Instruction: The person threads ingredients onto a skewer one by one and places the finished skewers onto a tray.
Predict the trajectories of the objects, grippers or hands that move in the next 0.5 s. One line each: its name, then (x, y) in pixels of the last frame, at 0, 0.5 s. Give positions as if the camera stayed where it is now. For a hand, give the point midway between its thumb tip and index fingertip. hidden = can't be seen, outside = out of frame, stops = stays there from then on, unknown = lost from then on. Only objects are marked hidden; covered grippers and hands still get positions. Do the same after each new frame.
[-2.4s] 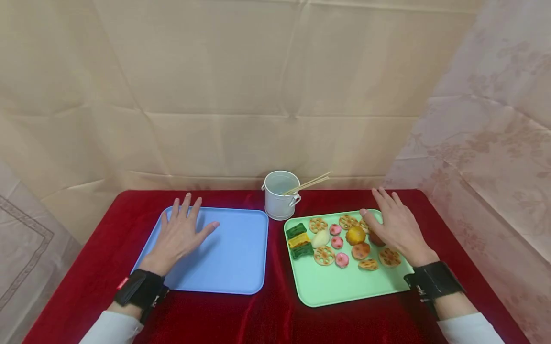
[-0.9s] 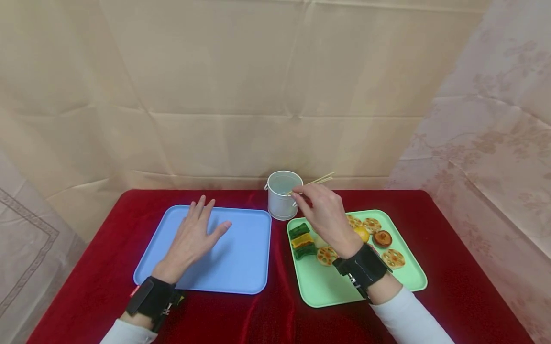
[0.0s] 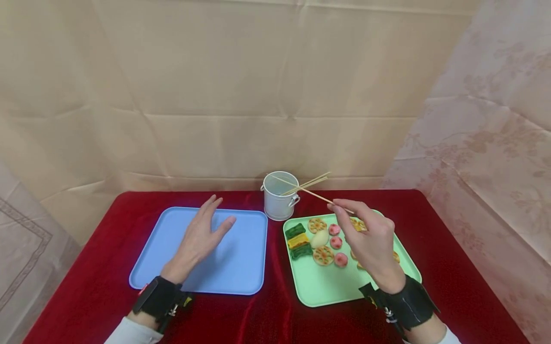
bamboo skewer: (313, 194) (284, 208)
left hand: (228, 209) (257, 215)
right hand: (333, 207) (317, 228)

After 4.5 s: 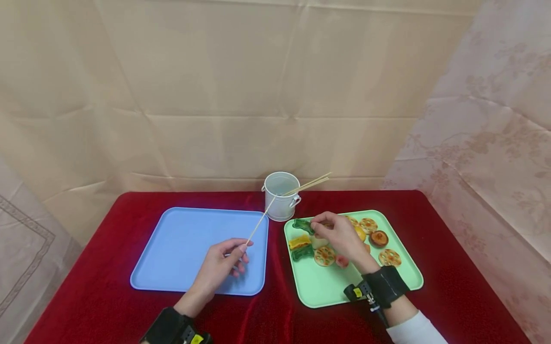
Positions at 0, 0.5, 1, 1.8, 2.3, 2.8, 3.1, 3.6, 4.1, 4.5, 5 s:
bamboo skewer: (248, 244) (259, 247) (261, 250) (261, 251) (264, 249) (270, 248) (274, 245) (276, 243) (276, 243) (273, 241) (267, 240)
green pepper piece: (303, 225) (304, 222) (305, 218) (301, 220) (298, 221) (293, 225) (289, 229) (282, 235) (277, 242) (272, 242) (267, 241)
left hand: (251, 246) (257, 254) (258, 255) (260, 254) (262, 256) (268, 254) (272, 252) (275, 250) (275, 250) (271, 250) (265, 249)
right hand: (313, 225) (313, 221) (314, 220) (311, 222) (308, 223) (301, 225) (297, 228) (289, 235) (284, 242) (293, 234) (304, 231)

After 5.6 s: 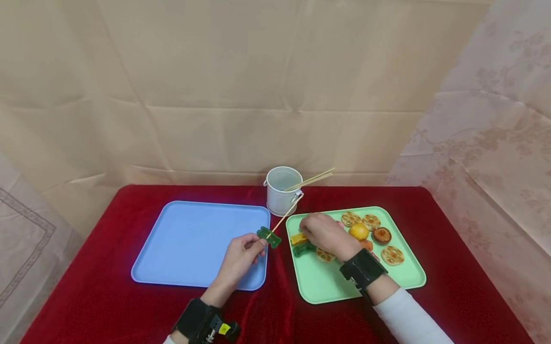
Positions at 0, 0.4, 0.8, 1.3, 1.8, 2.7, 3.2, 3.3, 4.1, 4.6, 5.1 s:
yellow pepper piece: (300, 238) (300, 236) (303, 228) (309, 218) (312, 209) (313, 207) (307, 209) (305, 210) (288, 225) (281, 232) (280, 234)
right hand: (305, 233) (305, 230) (309, 225) (315, 216) (321, 209) (322, 207) (316, 209) (314, 210) (297, 226) (290, 232) (292, 230)

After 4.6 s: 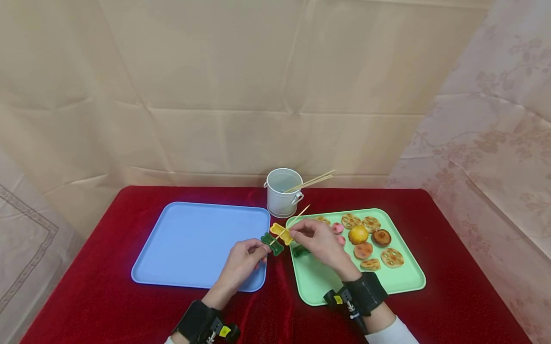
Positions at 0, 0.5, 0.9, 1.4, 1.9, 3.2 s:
green pepper piece: (272, 244) (273, 244) (270, 243) (261, 241) (259, 242) (265, 246)
yellow pepper piece: (282, 233) (280, 235) (278, 233) (269, 233) (267, 233) (273, 238)
green pepper piece: (301, 250) (301, 250) (301, 250) (303, 249) (302, 250) (311, 215)
left hand: (270, 251) (270, 251) (268, 250) (260, 249) (258, 249) (262, 253)
right hand: (290, 234) (292, 231) (304, 232) (307, 243) (307, 244) (318, 213)

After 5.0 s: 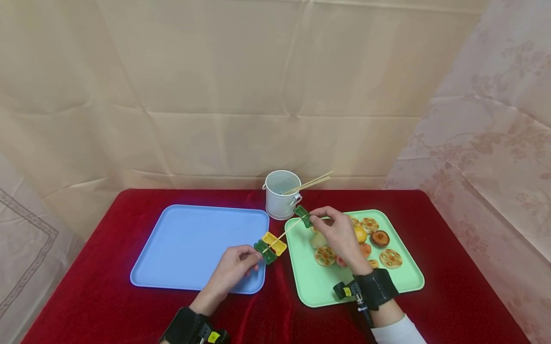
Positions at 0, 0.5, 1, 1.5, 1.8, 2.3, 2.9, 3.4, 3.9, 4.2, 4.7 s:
bamboo skewer: (264, 251) (265, 251) (264, 250) (264, 250) (264, 250) (262, 250) (230, 244) (188, 243) (168, 244) (162, 244) (161, 245)
green pepper piece: (265, 251) (266, 252) (266, 250) (266, 251) (266, 251) (264, 249) (231, 244) (190, 241) (171, 241) (167, 241) (165, 242)
yellow pepper piece: (275, 243) (276, 244) (276, 242) (275, 241) (275, 241) (274, 241) (239, 234) (194, 229) (175, 230) (169, 231) (168, 231)
green pepper piece: (304, 216) (301, 219) (300, 218) (290, 225) (285, 231) (284, 231) (246, 222) (199, 217) (179, 218) (173, 220) (172, 221)
left hand: (263, 258) (263, 258) (264, 257) (264, 256) (264, 256) (262, 255) (227, 251) (187, 250) (168, 250) (161, 251) (160, 251)
right hand: (311, 216) (308, 218) (308, 218) (298, 227) (293, 232) (294, 232) (301, 226) stops

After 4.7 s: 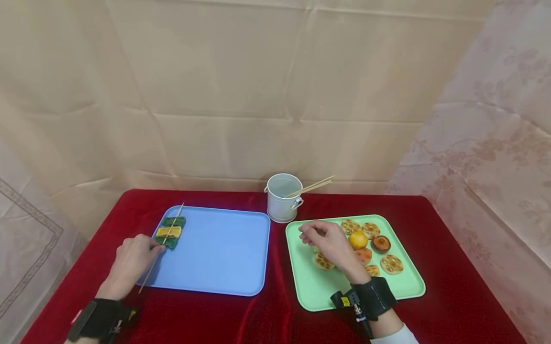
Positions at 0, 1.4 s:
left hand: (161, 251) (231, 224)
right hand: (302, 229) (323, 186)

